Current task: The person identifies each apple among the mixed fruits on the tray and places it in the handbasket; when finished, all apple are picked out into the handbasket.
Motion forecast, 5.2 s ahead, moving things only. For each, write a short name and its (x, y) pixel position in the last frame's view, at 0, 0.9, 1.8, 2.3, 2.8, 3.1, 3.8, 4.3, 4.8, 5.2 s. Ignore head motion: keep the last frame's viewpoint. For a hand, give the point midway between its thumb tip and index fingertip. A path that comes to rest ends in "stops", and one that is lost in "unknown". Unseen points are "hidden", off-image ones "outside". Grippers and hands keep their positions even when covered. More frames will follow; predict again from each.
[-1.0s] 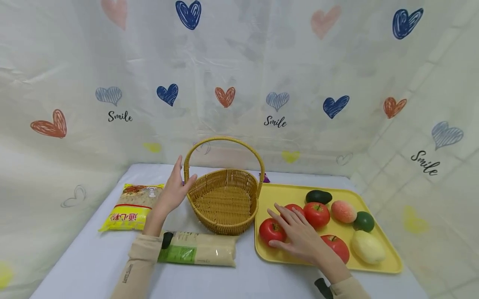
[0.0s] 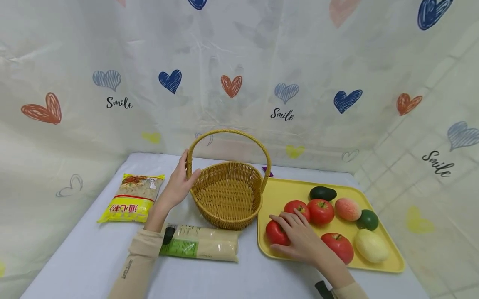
red apple: (278, 233) (248, 208) (212, 197) stops
right hand: (277, 233) (246, 209) (211, 199) (209, 200) (209, 202) (213, 203) (251, 206) (282, 201) (289, 210) (291, 214)

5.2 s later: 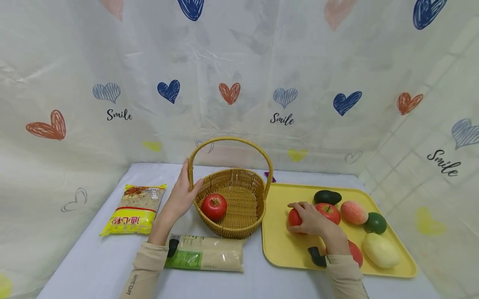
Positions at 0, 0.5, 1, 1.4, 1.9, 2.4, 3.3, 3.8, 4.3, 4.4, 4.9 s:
red apple: (300, 219) (301, 221) (301, 218) (293, 215) (273, 215) (256, 204) (234, 194) stops
right hand: (295, 219) (297, 225) (297, 221) (289, 217) (270, 215) (255, 206) (232, 196) (230, 194) (229, 195) (229, 195) (234, 194)

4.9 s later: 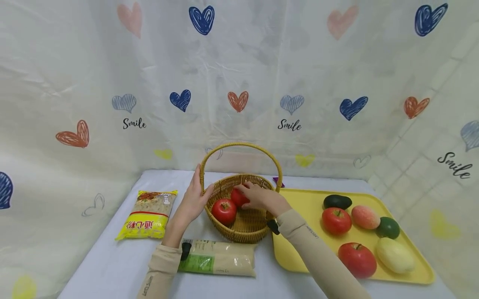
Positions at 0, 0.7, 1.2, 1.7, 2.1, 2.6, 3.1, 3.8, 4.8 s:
red apple: (336, 221) (336, 221) (336, 221) (335, 219) (334, 219) (333, 220) (329, 221) (325, 224) (309, 208)
right hand: (244, 198) (277, 201) (320, 201) (332, 210) (331, 214) (330, 217) (326, 219) (321, 220) (306, 208)

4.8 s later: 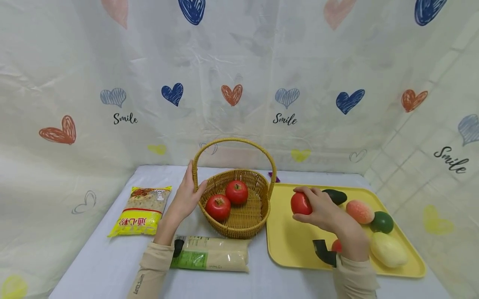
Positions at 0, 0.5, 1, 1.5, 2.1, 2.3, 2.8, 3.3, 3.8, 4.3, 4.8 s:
red apple: (303, 205) (280, 203) (253, 206) (249, 201) stops
right hand: (300, 205) (279, 204) (253, 208) (250, 201) (250, 194) (250, 194) (250, 195) (251, 198) (250, 199) (253, 203) (275, 219)

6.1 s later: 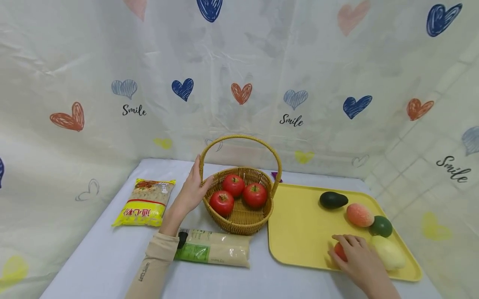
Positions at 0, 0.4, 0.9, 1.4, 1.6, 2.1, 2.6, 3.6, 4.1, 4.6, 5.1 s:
red apple: (347, 252) (348, 253) (350, 255) (333, 252) (315, 242) (273, 216) (252, 206) (240, 209) (241, 212) stops
right hand: (338, 247) (339, 250) (342, 254) (324, 251) (307, 241) (269, 218) (247, 207) (238, 210) stops

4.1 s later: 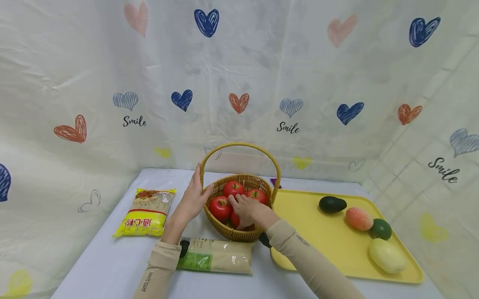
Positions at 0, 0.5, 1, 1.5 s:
right hand: (239, 216) (239, 216) (242, 215) (257, 221)

